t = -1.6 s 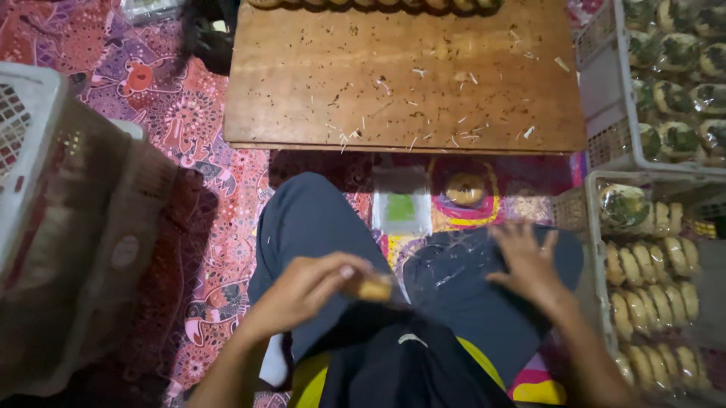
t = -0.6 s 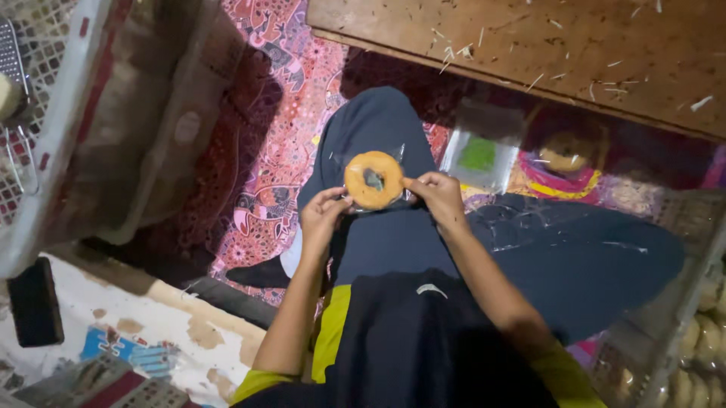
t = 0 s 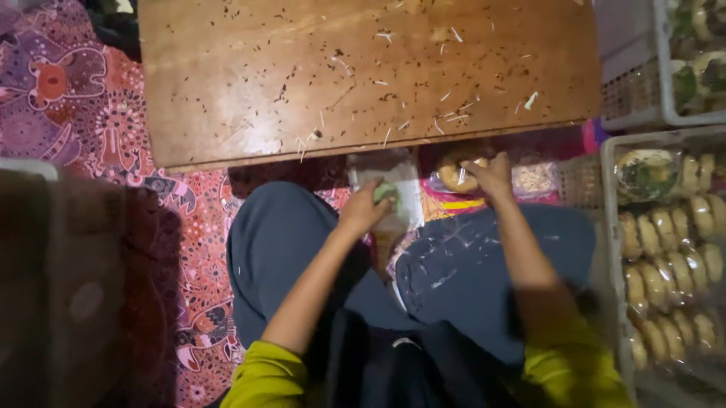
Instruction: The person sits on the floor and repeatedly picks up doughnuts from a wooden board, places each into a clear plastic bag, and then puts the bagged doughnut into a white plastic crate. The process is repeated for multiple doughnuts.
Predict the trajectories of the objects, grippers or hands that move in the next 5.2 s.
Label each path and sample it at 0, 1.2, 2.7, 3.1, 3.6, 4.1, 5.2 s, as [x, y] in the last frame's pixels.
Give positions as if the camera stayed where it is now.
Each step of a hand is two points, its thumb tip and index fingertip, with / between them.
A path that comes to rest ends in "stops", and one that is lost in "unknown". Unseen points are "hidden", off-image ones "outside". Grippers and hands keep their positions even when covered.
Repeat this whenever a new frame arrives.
chocolate sprinkle and cheese doughnut: hidden outside [434, 257] [420, 242] [425, 324] outside [297, 286]
clear plastic bag with green logo: [383, 195] [349, 195] [386, 222] [423, 213] [426, 286] [419, 365] [307, 274]
left hand: [391, 203]/[378, 174] [316, 182]/[333, 181] [364, 207]/[396, 186] [416, 220]/[426, 209] [406, 269]/[402, 243] [405, 341]/[410, 328] [284, 303]/[284, 302]
right hand: [463, 163]/[481, 155] [441, 34]/[454, 0] [422, 261]/[512, 211] [434, 259]/[490, 216] [460, 252]/[454, 247] [470, 282]/[477, 273] [342, 264]/[344, 266]

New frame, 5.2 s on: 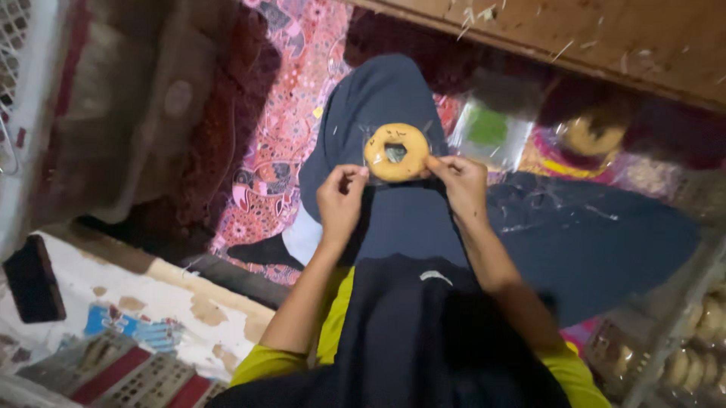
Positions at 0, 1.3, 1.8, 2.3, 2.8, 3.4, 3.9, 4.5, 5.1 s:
bagged doughnut: [592, 133] outside outside stops
chocolate sprinkle and cheese doughnut: [396, 152] outside hidden hidden hidden hidden hidden hidden hidden
chocolate sprinkle and cheese doughnut: outside outside outside outside outside outside outside outside [637, 73]
clear plastic bag with green logo: [396, 152] outside hidden hidden hidden hidden hidden hidden hidden
clear plastic bag with green logo: [488, 127] [488, 127] [488, 127] [488, 127] [497, 123] [514, 102] [470, 90] [495, 69] [516, 66]
left hand: [366, 167]/[365, 168] [550, 183]/[547, 194] [446, 77]/[442, 76] [438, 105]/[443, 100] [473, 103]/[482, 84] [491, 115]/[497, 57] [452, 69]/[464, 75] [479, 57]/[486, 64] [493, 60]/[517, 63]
right hand: [432, 158]/[431, 162] [710, 308]/outside outside outside [521, 123]/[529, 115] [527, 92]/[536, 92] outside outside [606, 83]/outside

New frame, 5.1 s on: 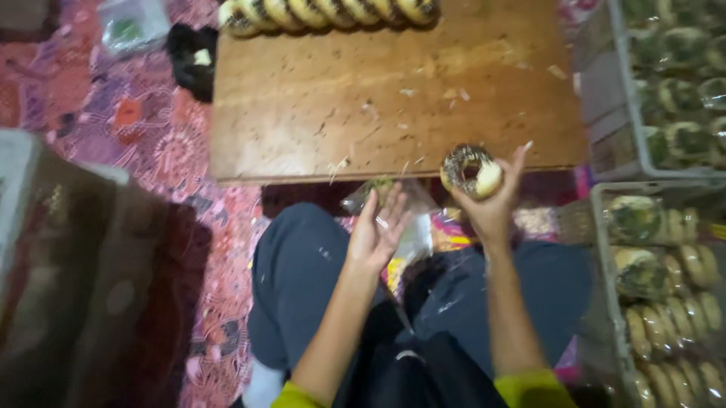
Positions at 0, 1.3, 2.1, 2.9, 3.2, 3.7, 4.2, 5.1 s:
bagged doughnut: [458, 206] [458, 206] [458, 206] [458, 206] [458, 206] [458, 206] [444, 287] [651, 217]
chocolate sprinkle and cheese doughnut: [471, 172] [438, 292] [375, 363] [331, 300] [316, 290] [450, 203] [430, 269] hidden
clear plastic bag with green logo: [383, 201] [438, 299] [380, 376] [330, 305] [316, 293] [452, 203] [438, 269] hidden
left hand: [369, 199]/[388, 193] [417, 279]/[395, 232] [356, 357]/[368, 348] [286, 308]/[293, 302] [298, 321]/[295, 313] [429, 207]/[427, 203] [404, 282]/[408, 263] [364, 262]/[382, 261]
right hand: [448, 192]/[522, 155] [463, 279]/[461, 268] [499, 302]/[510, 262] [356, 280]/[346, 277] [343, 286]/[348, 283] [451, 208]/[455, 202] [482, 300]/[476, 269] [671, 220]/[683, 212]

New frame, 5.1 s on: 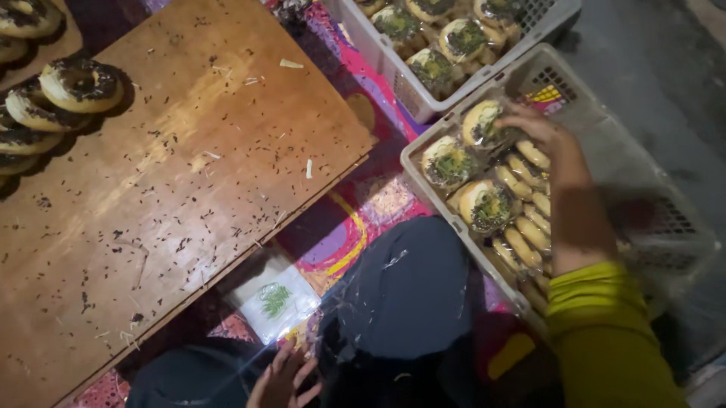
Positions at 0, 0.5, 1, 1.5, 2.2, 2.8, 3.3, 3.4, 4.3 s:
chocolate sprinkle and cheese doughnut: [82, 85] [82, 85] [82, 85] [82, 85] [51, 93] [248, 188] [281, 284] [293, 337] [320, 384]
clear plastic bag with green logo: [276, 300] [276, 300] [286, 308] [261, 314] [220, 345] [220, 361] [218, 300] [240, 307] [310, 386]
left hand: [266, 366]/[292, 339] [267, 372]/[279, 353] [279, 319]/[239, 287] [247, 320]/[207, 314] [206, 345]/[225, 327] [199, 351]/[221, 332] [195, 313]/[212, 284] [207, 319]/[230, 286] [292, 390]/[282, 355]
right hand: [497, 119]/[507, 98] [460, 117]/[486, 79] [263, 303]/[255, 290] [245, 311]/[243, 296] [39, 117]/[85, 52] [282, 218]/[276, 152] [283, 309]/[326, 223] [310, 349]/[310, 315] [318, 349]/[317, 343]

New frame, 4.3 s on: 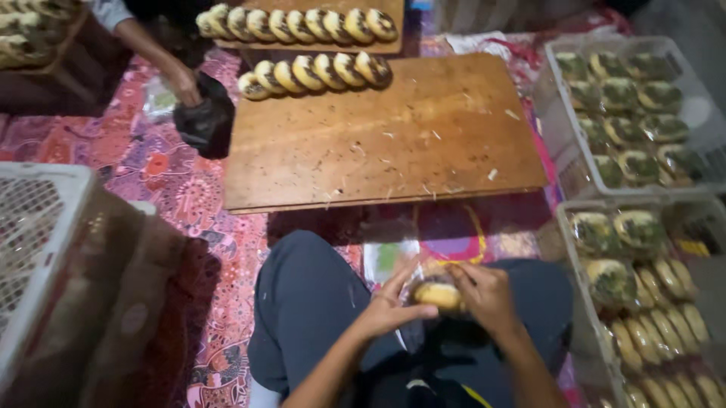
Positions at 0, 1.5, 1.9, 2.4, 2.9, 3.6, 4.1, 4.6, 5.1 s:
chocolate sprinkle and cheese doughnut: [437, 295] [347, 313] [310, 290] [435, 237] [444, 225] stops
chocolate sprinkle and cheese doughnut: [373, 69] [373, 69] [373, 69] [373, 69] [373, 69] [373, 69] [382, 72] [448, 165] [443, 215]
clear plastic bag with green logo: [431, 289] [347, 317] [310, 290] [433, 237] [444, 225] stops
clear plastic bag with green logo: [388, 258] [388, 258] [388, 258] [388, 258] [400, 269] [355, 255] [365, 243] [354, 229] [375, 224]
left hand: [420, 281]/[421, 260] [309, 291]/[316, 293] [297, 316]/[295, 316] [370, 265]/[363, 252] [386, 271]/[378, 241] [334, 241]/[353, 241] [339, 230]/[361, 232] [333, 225]/[357, 221] [347, 224]/[371, 209]
right hand: [452, 271]/[451, 269] [366, 274]/[357, 279] [345, 290]/[346, 294] [448, 239]/[455, 233] [382, 246]/[383, 238] [385, 163]/[386, 148] [371, 83]/[416, 58] [440, 198]/[494, 169] [433, 233]/[502, 203]

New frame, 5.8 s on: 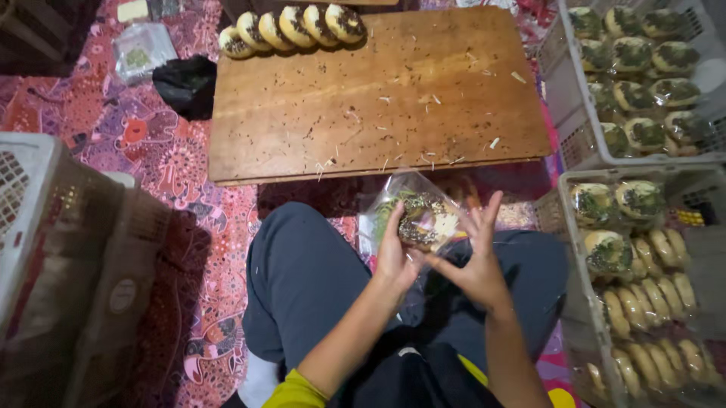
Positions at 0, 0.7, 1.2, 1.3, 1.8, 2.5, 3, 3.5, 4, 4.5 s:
chocolate sprinkle and cheese doughnut: [439, 190] [439, 190] [439, 190] [439, 190] [439, 190] [439, 190] [439, 190] [439, 190] [420, 219] [566, 274]
chocolate sprinkle and cheese doughnut: [422, 222] [427, 267] [402, 301] [367, 282] [358, 276] [297, 261] [327, 257] [448, 200] [412, 212] [584, 254]
clear plastic bag with green logo: [439, 190] [439, 190] [439, 190] [439, 190] [439, 190] [439, 190] [439, 190] [439, 190] [420, 219] [566, 274]
clear plastic bag with green logo: [413, 213] [422, 266] [404, 300] [371, 283] [357, 283] [297, 262] [327, 259] [448, 200] [414, 212] [581, 256]
left hand: [406, 206]/[430, 204] [406, 249]/[411, 237] [385, 276]/[396, 267] [350, 270]/[363, 267] [314, 254]/[349, 243] [285, 282]/[284, 282] [304, 272]/[308, 266] [433, 197]/[435, 202] [397, 217]/[398, 212] [431, 269]/[453, 288]
right hand: [421, 250]/[498, 191] [441, 234]/[438, 223] [470, 237]/[479, 232] [497, 249]/[504, 227] [366, 298]/[358, 267] [333, 254]/[334, 256] [406, 234]/[410, 220] [449, 204]/[462, 199] [477, 207]/[480, 168] [568, 293]/[581, 255]

